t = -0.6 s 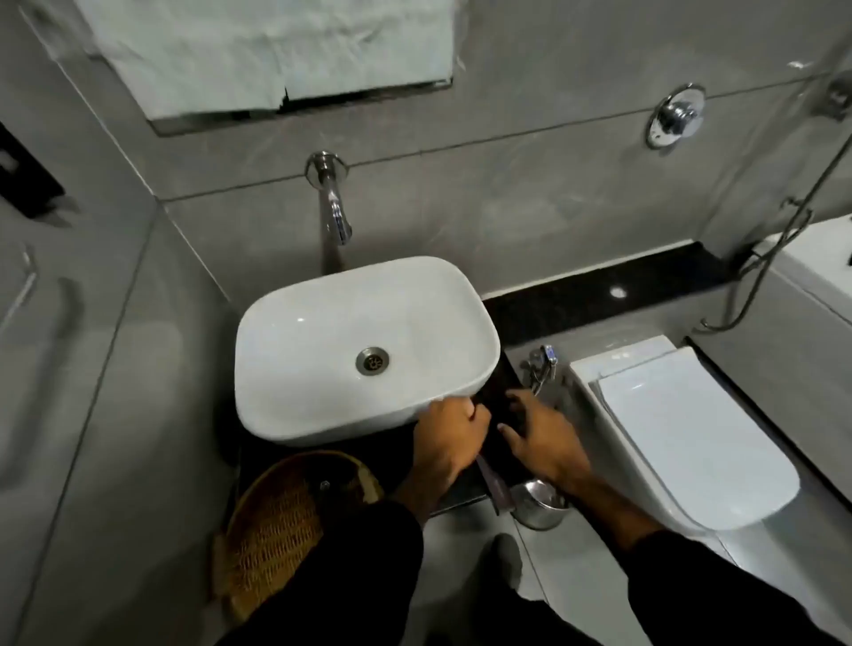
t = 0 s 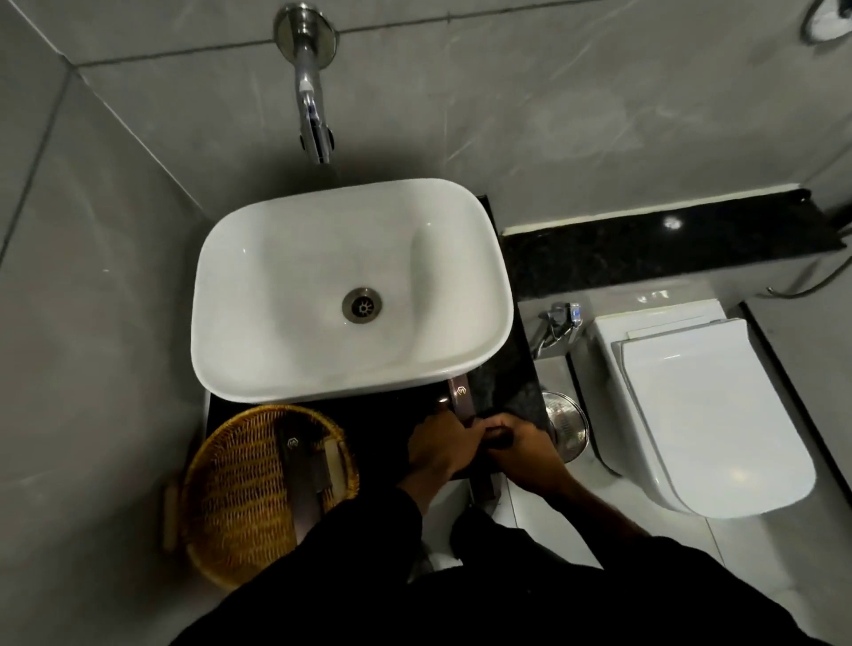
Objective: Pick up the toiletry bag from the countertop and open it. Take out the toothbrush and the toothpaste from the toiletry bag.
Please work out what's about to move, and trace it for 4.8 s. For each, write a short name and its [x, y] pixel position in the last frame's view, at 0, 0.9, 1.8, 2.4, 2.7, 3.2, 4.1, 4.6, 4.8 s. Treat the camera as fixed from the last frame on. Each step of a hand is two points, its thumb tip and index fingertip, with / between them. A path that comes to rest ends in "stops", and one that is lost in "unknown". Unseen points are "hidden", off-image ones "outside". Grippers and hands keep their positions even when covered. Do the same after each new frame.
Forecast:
long brown toiletry box: [474, 440] [452, 495] [469, 590] [455, 630] [451, 630] [435, 605] [458, 583] [452, 587] [451, 599]
left hand: [484, 417]/[450, 422] [403, 427]/[424, 423] [376, 501]/[416, 516] [394, 512]/[443, 557] [400, 512]/[428, 564] [406, 496]/[431, 542] [426, 492]/[451, 516] [425, 505]/[461, 525] [432, 504]/[459, 535]
right hand: [485, 455]/[480, 434] [462, 511]/[450, 480] outside/[447, 603] outside/[440, 631] outside/[424, 611] outside/[409, 588] outside outside outside

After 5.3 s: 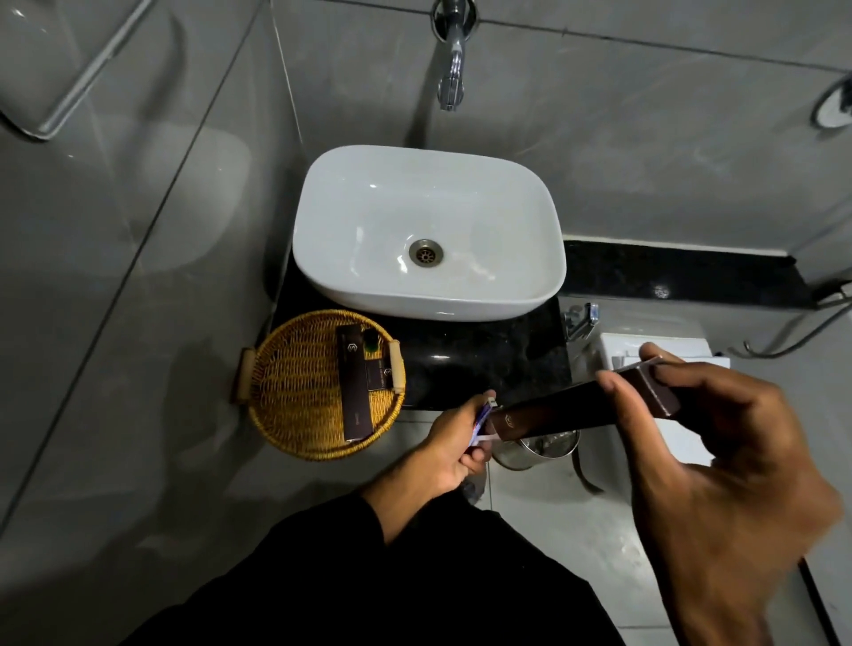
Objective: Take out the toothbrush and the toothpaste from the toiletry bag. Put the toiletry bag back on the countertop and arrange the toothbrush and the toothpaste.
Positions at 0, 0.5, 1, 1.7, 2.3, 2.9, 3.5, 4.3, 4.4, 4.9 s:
long brown toiletry box: [575, 406] [698, 390] [600, 415] [640, 368] hidden hidden hidden hidden hidden hidden
white toothbrush: hidden [500, 380] [571, 349] [616, 362] [637, 383] [542, 360] [412, 387] [325, 382] stops
small toothpaste tube: [481, 421] [467, 413] [543, 400] [581, 384] [613, 389] [489, 368] [322, 366] [301, 378] [301, 376] [301, 363]
left hand: [485, 403]/[498, 407] [474, 396]/[476, 419] [543, 375]/[556, 402] [572, 366]/[595, 386] [612, 372]/[614, 381] [479, 321]/[501, 357] [320, 360]/[334, 371] [294, 394]/[292, 387] [297, 390]/[291, 384] [296, 376]/[294, 380]
right hand: [616, 381]/[669, 363] outside/[840, 463] [593, 483]/[572, 468] [622, 412]/[635, 408] [623, 393]/[600, 366] [547, 359]/[535, 366] [393, 367]/[376, 376] [332, 365]/[334, 361] [331, 368]/[333, 364] [324, 365]/[330, 363]

